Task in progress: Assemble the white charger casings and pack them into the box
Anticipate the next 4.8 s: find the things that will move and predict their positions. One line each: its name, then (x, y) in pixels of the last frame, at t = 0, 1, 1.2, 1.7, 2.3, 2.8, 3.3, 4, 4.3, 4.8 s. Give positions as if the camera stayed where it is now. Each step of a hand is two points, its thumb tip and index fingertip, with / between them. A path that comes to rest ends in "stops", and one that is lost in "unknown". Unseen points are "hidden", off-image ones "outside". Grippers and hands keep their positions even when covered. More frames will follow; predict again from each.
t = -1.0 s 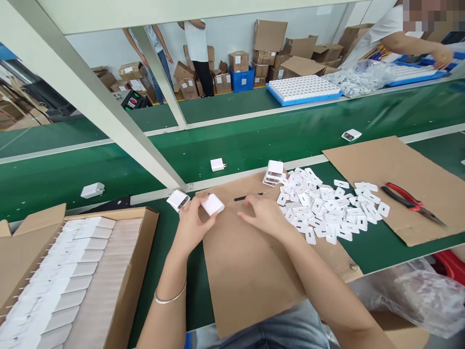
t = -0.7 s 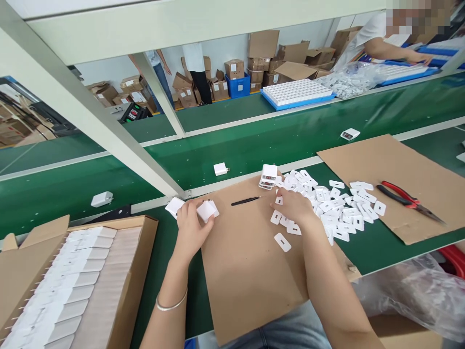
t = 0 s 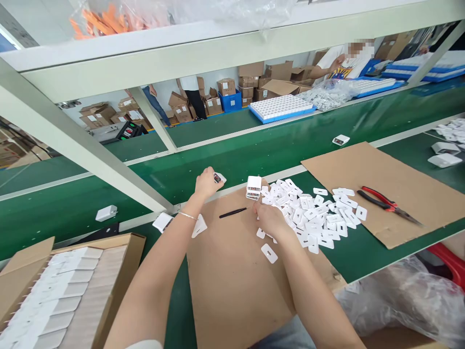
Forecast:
white charger casing: (219, 179) (196, 246) (190, 247) (188, 250) (189, 249) (197, 241) (193, 243) (193, 244) (197, 241) (198, 240)
white slotted cover plate: hidden (212, 233) (204, 242) (205, 246) (204, 248) (210, 242) (208, 248) (208, 248) (211, 240) (210, 242)
left hand: (221, 182)/(216, 176) (217, 245)/(205, 232) (215, 250)/(206, 234) (198, 248)/(205, 239) (194, 252)/(202, 239) (203, 243)/(214, 232) (204, 250)/(212, 236) (202, 248)/(213, 237) (202, 240)/(215, 233) (206, 240)/(215, 232)
right hand: (264, 219)/(257, 214) (216, 239)/(207, 227) (209, 248)/(200, 238) (205, 251)/(199, 244) (208, 236)/(219, 250) (212, 232)/(223, 242) (210, 249)/(219, 243) (206, 243)/(219, 244) (213, 230)/(220, 244) (207, 239)/(221, 244)

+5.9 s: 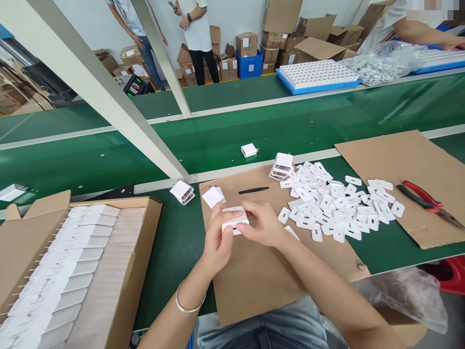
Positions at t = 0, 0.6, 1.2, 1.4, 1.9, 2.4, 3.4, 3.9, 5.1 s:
white charger casing: (235, 219) (235, 210) (236, 217) (237, 217) (216, 192) stops
white charger casing: (283, 161) (283, 161) (283, 161) (283, 161) (285, 162) (280, 162) (249, 207) (251, 216) (241, 221)
white charger casing: (281, 169) (281, 169) (281, 169) (281, 169) (283, 172) (279, 172) (252, 216) hidden hidden
white slotted cover plate: (235, 228) (235, 210) (237, 223) (240, 228) hidden hidden hidden hidden hidden
white slotted cover plate: hidden hidden hidden hidden hidden hidden (280, 187) (280, 187) (249, 213)
left hand: (230, 227)/(244, 216) (233, 210)/(242, 205) (234, 227)/(245, 210) (238, 229)/(247, 209) (220, 201)/(211, 185) (216, 203)/(204, 182) (247, 224)/(254, 202) (253, 225)/(254, 209) (235, 223)/(245, 212)
right hand: (233, 225)/(252, 222) (236, 206)/(236, 223) (233, 229)/(249, 220) (238, 221)/(253, 218) (274, 174)/(288, 158) (271, 172)/(281, 155) (288, 191)/(282, 187) (284, 193)/(284, 190) (254, 222)/(246, 210)

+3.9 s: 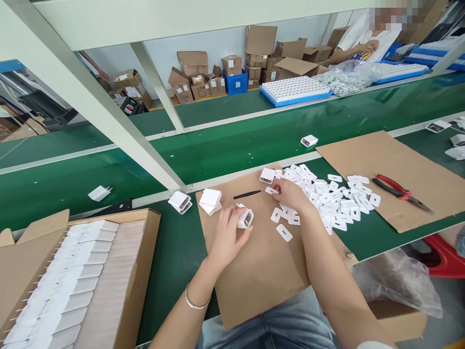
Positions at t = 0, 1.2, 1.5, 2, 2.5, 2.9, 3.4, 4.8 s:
white charger casing: (245, 216) (235, 219) (234, 216) (229, 217) (232, 211) (233, 213) (233, 216) (229, 214)
white slotted cover plate: (272, 190) (242, 214) (236, 219) (231, 223) (235, 216) (236, 222) (237, 229) (232, 223)
left hand: (248, 226)/(248, 211) (231, 224)/(239, 214) (231, 220)/(238, 214) (227, 225)/(234, 212) (232, 216)/(236, 215) (235, 221)/(236, 213) (233, 228)/(233, 215) (227, 223)/(234, 210)
right hand: (276, 194)/(275, 192) (248, 221)/(240, 211) (242, 224)/(231, 217) (231, 216)/(238, 219) (234, 212)/(249, 214) (236, 220)/(250, 216) (237, 228)/(247, 217) (230, 222)/(246, 219)

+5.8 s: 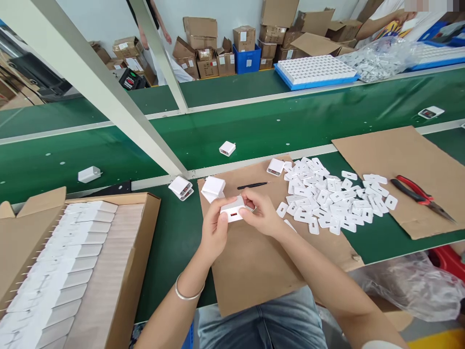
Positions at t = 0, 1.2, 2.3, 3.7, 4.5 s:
white charger casing: (233, 208) (238, 208) (238, 203) (207, 185) (208, 185)
white charger casing: (245, 213) (245, 213) (245, 213) (244, 205) (252, 204)
white slotted cover plate: (234, 214) (240, 218) (238, 203) hidden hidden
left hand: (225, 213)/(236, 201) (236, 218)/(234, 204) (232, 205)/(238, 202) (212, 195)/(198, 180) (251, 218)/(254, 193)
right hand: (236, 210)/(249, 210) (242, 213)/(251, 208) (237, 197)/(238, 218) (237, 214)/(242, 196) (245, 199)/(254, 203)

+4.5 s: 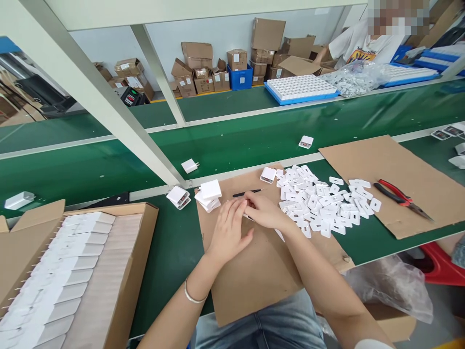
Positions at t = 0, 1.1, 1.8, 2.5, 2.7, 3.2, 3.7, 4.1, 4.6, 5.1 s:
white charger casing: (247, 210) (248, 272) (254, 237) (233, 216) (230, 216) (235, 218) (234, 220) (238, 223) (243, 219) (245, 220)
white charger casing: (190, 166) (207, 164) (240, 187) stops
white slotted cover plate: hidden hidden hidden (252, 190) (229, 217) (235, 218) (234, 221) (238, 225) (244, 224) (245, 225)
left hand: (247, 224)/(247, 200) (259, 287)/(245, 253) (257, 246)/(247, 227) (241, 220)/(233, 213) (235, 220)/(230, 208) (227, 218)/(235, 210) (227, 219)/(234, 213) (232, 223)/(239, 216) (240, 222)/(246, 212) (239, 223)/(245, 216)
right hand: (241, 206)/(249, 210) (207, 170)/(210, 155) (268, 172)/(265, 163) (255, 197)/(250, 188) (231, 222)/(222, 211) (235, 224)/(232, 214) (243, 217)/(237, 212) (243, 223)/(237, 215) (245, 221)/(245, 213) (243, 228)/(255, 225)

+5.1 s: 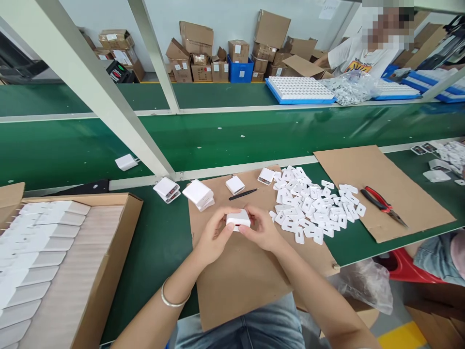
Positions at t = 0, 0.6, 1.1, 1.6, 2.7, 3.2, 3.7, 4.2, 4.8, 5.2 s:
white charger casing: (238, 219) (238, 221) (239, 225) (240, 231) (239, 219) (237, 216) (239, 223) (237, 228) stops
white slotted cover plate: (238, 225) (239, 227) (241, 236) (243, 244) (240, 224) (237, 213) (240, 230) (238, 239) hidden hidden
left hand: (233, 222)/(239, 215) (233, 221)/(238, 218) (240, 236)/(239, 221) (243, 246)/(240, 226) (233, 225)/(238, 217) (234, 214)/(233, 221) (236, 229)/(239, 220) (237, 236)/(236, 225) (236, 234)/(237, 219) (240, 238)/(246, 221)
right hand: (237, 228)/(249, 225) (237, 227)/(250, 227) (238, 240)/(246, 226) (246, 247)/(248, 229) (245, 215)/(249, 225) (241, 209)/(242, 227) (238, 230)/(252, 228) (235, 242)/(251, 227) stops

